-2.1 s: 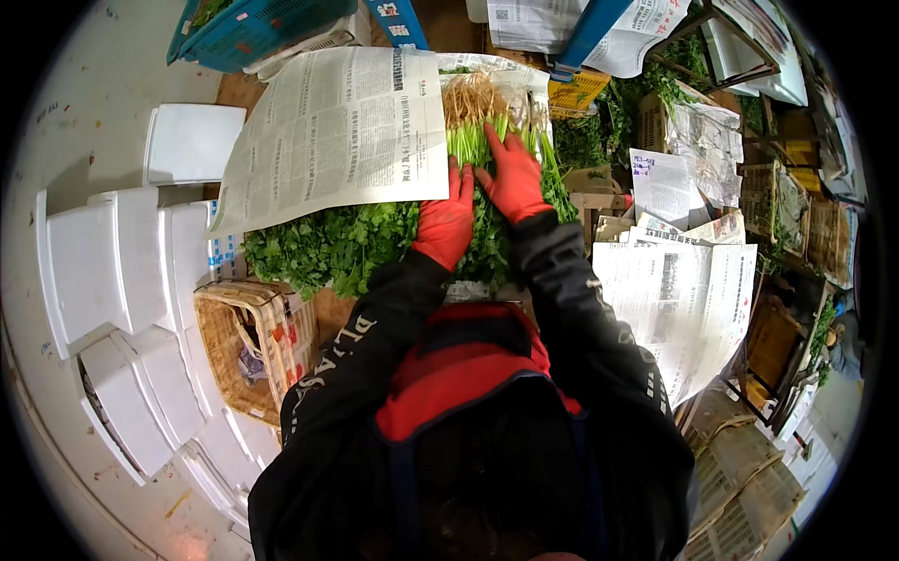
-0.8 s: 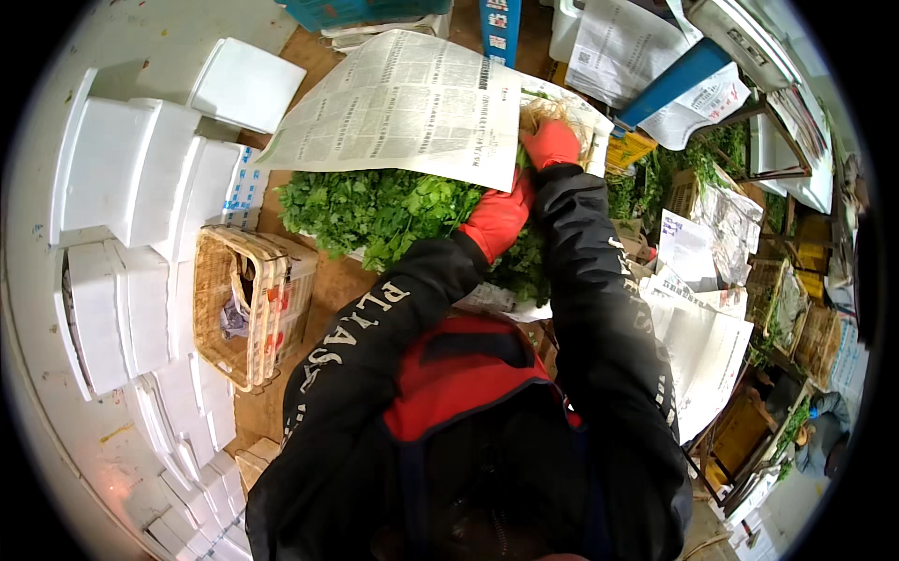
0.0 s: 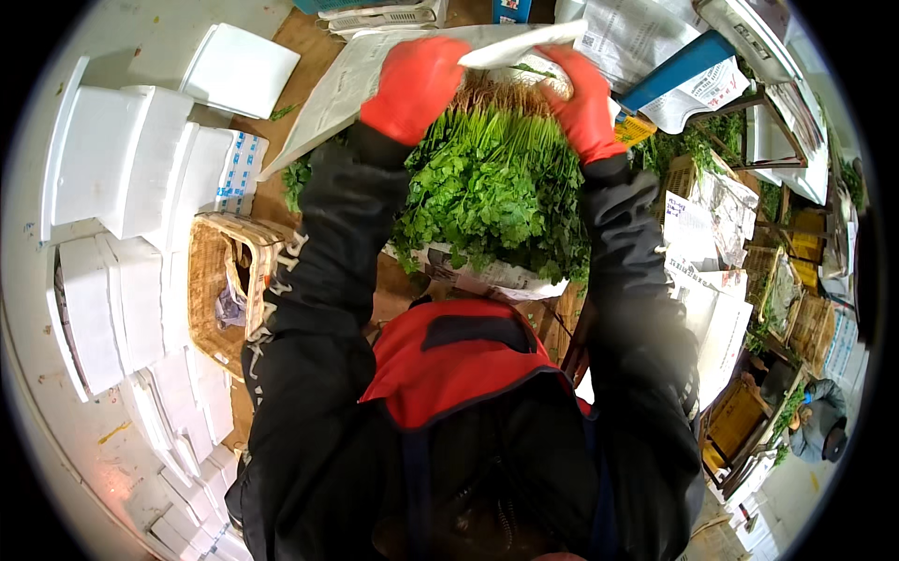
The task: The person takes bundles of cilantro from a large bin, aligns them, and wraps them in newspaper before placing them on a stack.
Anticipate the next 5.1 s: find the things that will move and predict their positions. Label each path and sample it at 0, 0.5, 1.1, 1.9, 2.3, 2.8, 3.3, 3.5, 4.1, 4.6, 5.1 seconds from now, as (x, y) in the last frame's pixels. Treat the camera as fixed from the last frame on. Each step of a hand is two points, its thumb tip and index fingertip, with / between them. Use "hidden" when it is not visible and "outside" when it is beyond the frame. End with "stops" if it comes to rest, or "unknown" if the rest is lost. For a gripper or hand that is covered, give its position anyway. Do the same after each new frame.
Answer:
newspaper sheet: (421, 45) (463, 32) (435, 51) (460, 103) (460, 101) (456, 141) (458, 135) (452, 131) (533, 158) stops
left hand: (455, 64)/(468, 50) (474, 33)/(475, 20) (481, 61)/(481, 49) (500, 176)/(516, 154) (470, 179)/(484, 155) (452, 254)/(460, 233) (450, 129)/(441, 92) (401, 137)/(388, 110) (382, 105)/(377, 88) (538, 390)/(550, 394) (440, 414)/(447, 417)
right hand: (538, 84)/(544, 45) (560, 165)/(579, 129) (506, 158)/(512, 119) (605, 211)/(597, 184) (602, 192)/(592, 182) (590, 248)/(583, 247) (509, 154)/(520, 110) (505, 151)/(514, 115) (545, 196)/(566, 168) (460, 401)/(469, 400) (371, 445)/(374, 446)

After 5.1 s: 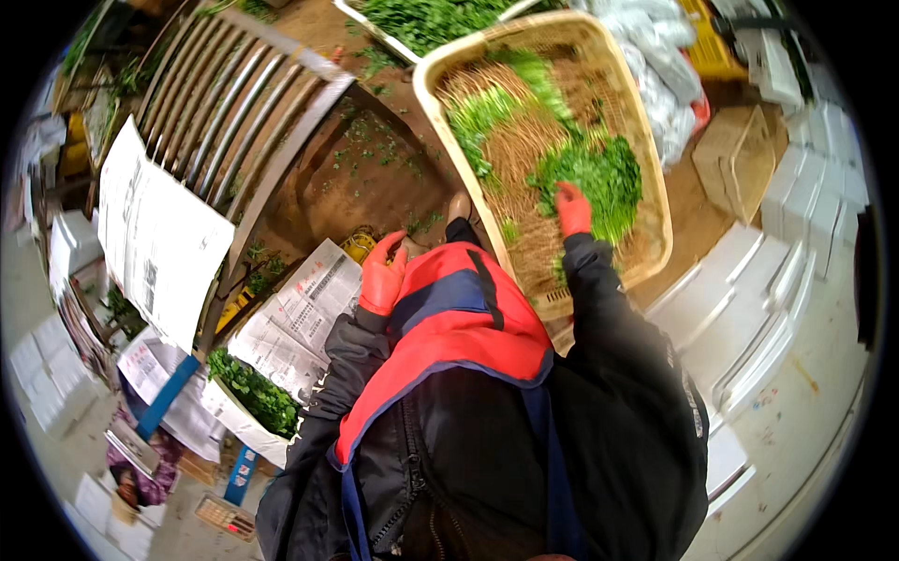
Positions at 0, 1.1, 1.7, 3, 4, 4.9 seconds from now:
bunch of cilantro with roots: (601, 182) (601, 182) (604, 206) (618, 205) (613, 202) (616, 195)
left hand: (402, 250)/(401, 234) (578, 239)/(582, 237) (593, 244)/(613, 238) (601, 231)/(617, 233) (599, 229)/(615, 238) (596, 223)/(605, 235)
right hand: (559, 191)/(560, 183) (600, 254)/(614, 246) (602, 251)/(604, 248) (628, 265)/(643, 256) (609, 242)/(607, 245) (628, 247)/(636, 239)

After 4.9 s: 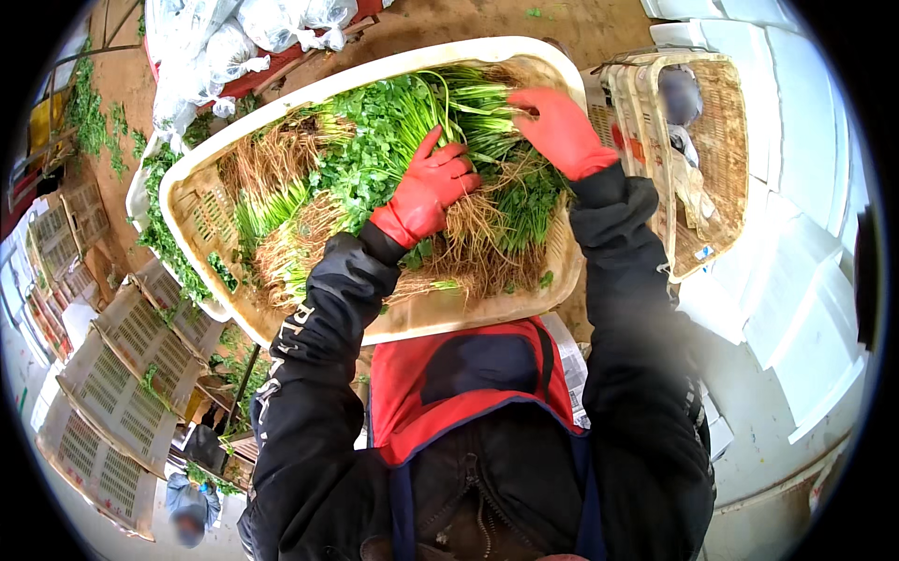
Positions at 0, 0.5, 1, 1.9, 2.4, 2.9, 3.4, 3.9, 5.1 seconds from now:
bunch of cilantro with roots: (414, 147) (412, 150) (434, 149) (407, 148) (412, 144) (407, 148) (411, 145) stops
left hand: (456, 196)/(481, 179) (458, 194)/(476, 181) (483, 186)/(512, 154) (461, 203)/(475, 177) (466, 199)/(477, 177) (462, 215)/(474, 180) (464, 205)/(477, 183) (463, 206)/(473, 180) (478, 200)/(485, 178)
right hand: (519, 126)/(511, 97) (529, 134)/(528, 131) (515, 191)/(511, 183) (485, 107)/(491, 93) (514, 121)/(506, 82) (507, 123)/(503, 103) (482, 156)/(486, 157) (515, 131)/(512, 96) (494, 137)/(498, 133)

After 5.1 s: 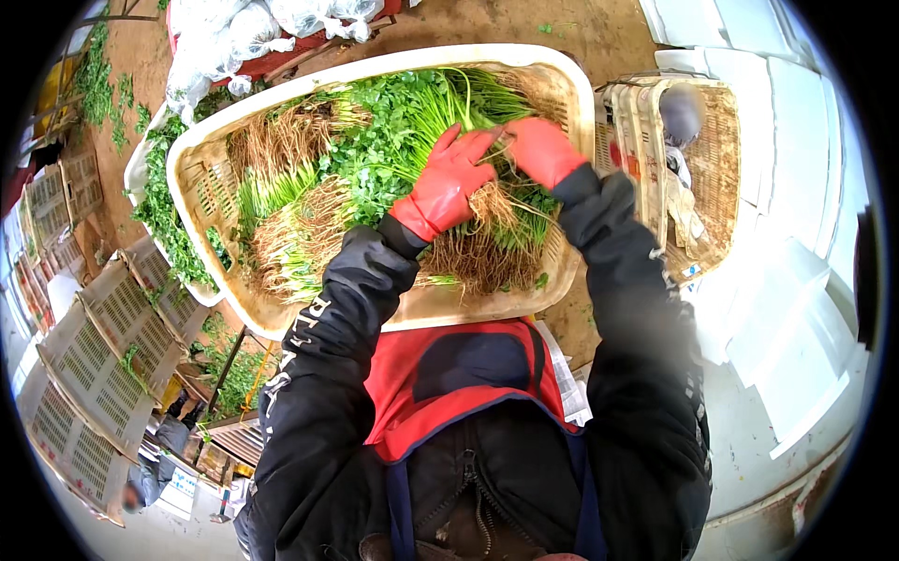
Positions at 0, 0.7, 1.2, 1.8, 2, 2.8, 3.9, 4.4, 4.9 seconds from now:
bunch of cilantro with roots: (428, 137) (416, 126) (227, 347) (274, 470) (270, 466) (271, 430) (277, 422) stops
left hand: (484, 194)/(492, 173) (467, 178)/(470, 161) (176, 422)/(174, 393) (233, 466)/(235, 451) (236, 478)/(238, 464) (257, 435)/(247, 434) (261, 423)/(254, 422) (253, 423)/(244, 423) (264, 422)/(256, 423)
right hand: (501, 137)/(506, 134) (469, 112)/(478, 80) (474, 104)/(476, 78) (262, 394)/(201, 391) (258, 441)/(238, 427) (232, 407)/(228, 389) (231, 395)/(226, 382) (237, 400)/(227, 376) (233, 398)/(227, 388)

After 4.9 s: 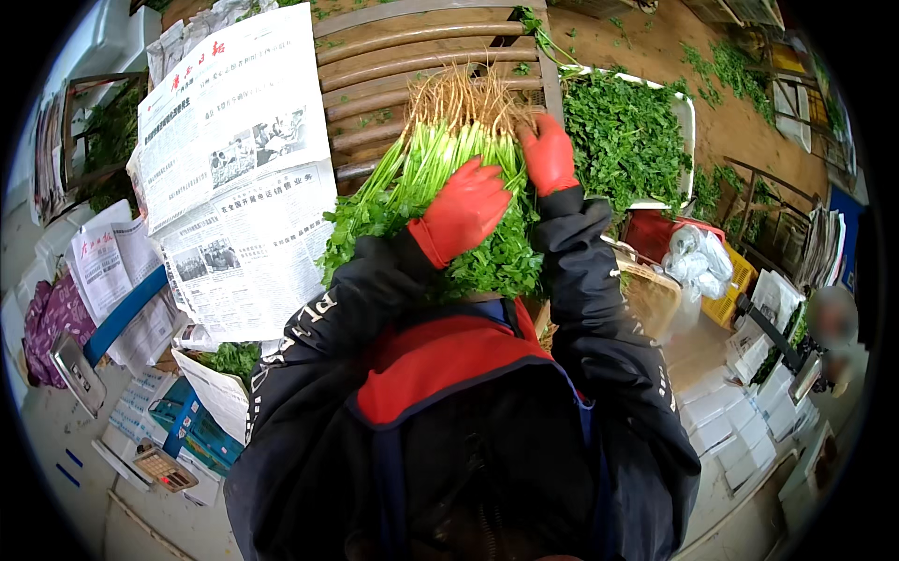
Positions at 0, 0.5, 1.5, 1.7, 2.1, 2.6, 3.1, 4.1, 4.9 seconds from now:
bunch of cilantro with roots: (449, 185) (440, 188) (465, 191) (462, 197) (467, 198) (483, 209) (567, 140) (484, 203) (477, 176)
left hand: (498, 207)/(509, 196) (477, 188)/(481, 171) (448, 127)/(427, 115) (450, 140)/(446, 124) (447, 146)/(455, 144) (459, 166)/(458, 165) (362, 148)/(355, 104) (479, 162)/(481, 142) (469, 160)/(429, 144)
right hand: (523, 126)/(533, 119) (496, 122)/(515, 110) (458, 119)/(473, 101) (465, 134)/(461, 121) (462, 136)/(455, 123) (458, 149)/(455, 142) (645, 102)/(640, 97) (479, 102)/(491, 106) (519, 146)/(537, 130)

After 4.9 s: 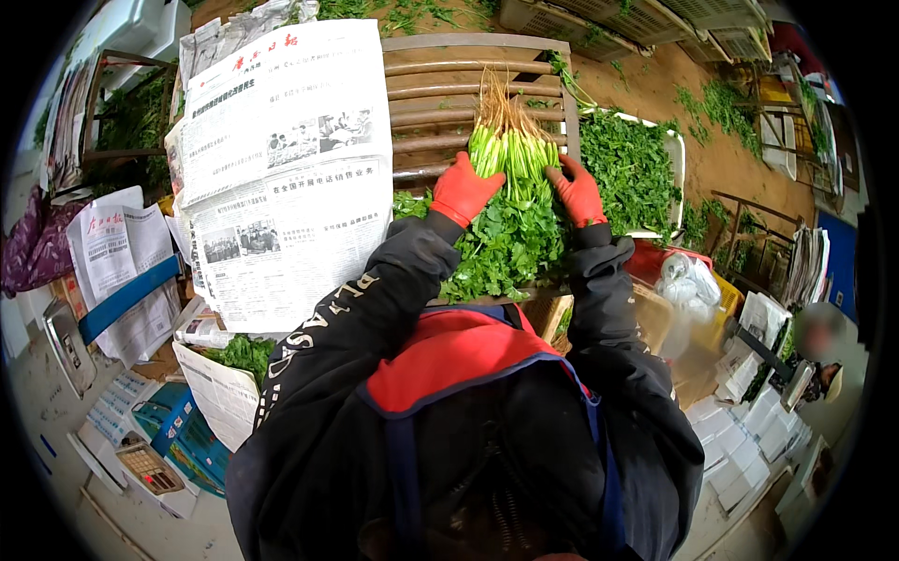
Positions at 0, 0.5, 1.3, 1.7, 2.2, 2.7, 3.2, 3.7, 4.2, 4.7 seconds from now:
bunch of cilantro with roots: (508, 189) (482, 184) (505, 194) (510, 189) (513, 210) (500, 223) (226, 447) (238, 472) (252, 453) (257, 432)
left hand: (500, 177)/(463, 162) (552, 168)/(555, 148) (485, 160)/(468, 140) (501, 179)/(471, 177) (526, 204)/(493, 196) (520, 225)/(483, 203) (258, 457)/(212, 443) (232, 459)/(225, 449) (266, 477)/(268, 471) (249, 453)/(259, 452)
right hand: (543, 167)/(556, 156) (583, 177)/(582, 170) (564, 159)/(572, 151) (551, 171)/(552, 164) (539, 184)/(537, 172) (555, 171)/(561, 152) (224, 377)/(184, 351) (235, 479)/(239, 484) (261, 455)/(269, 463) (224, 424)/(207, 409)

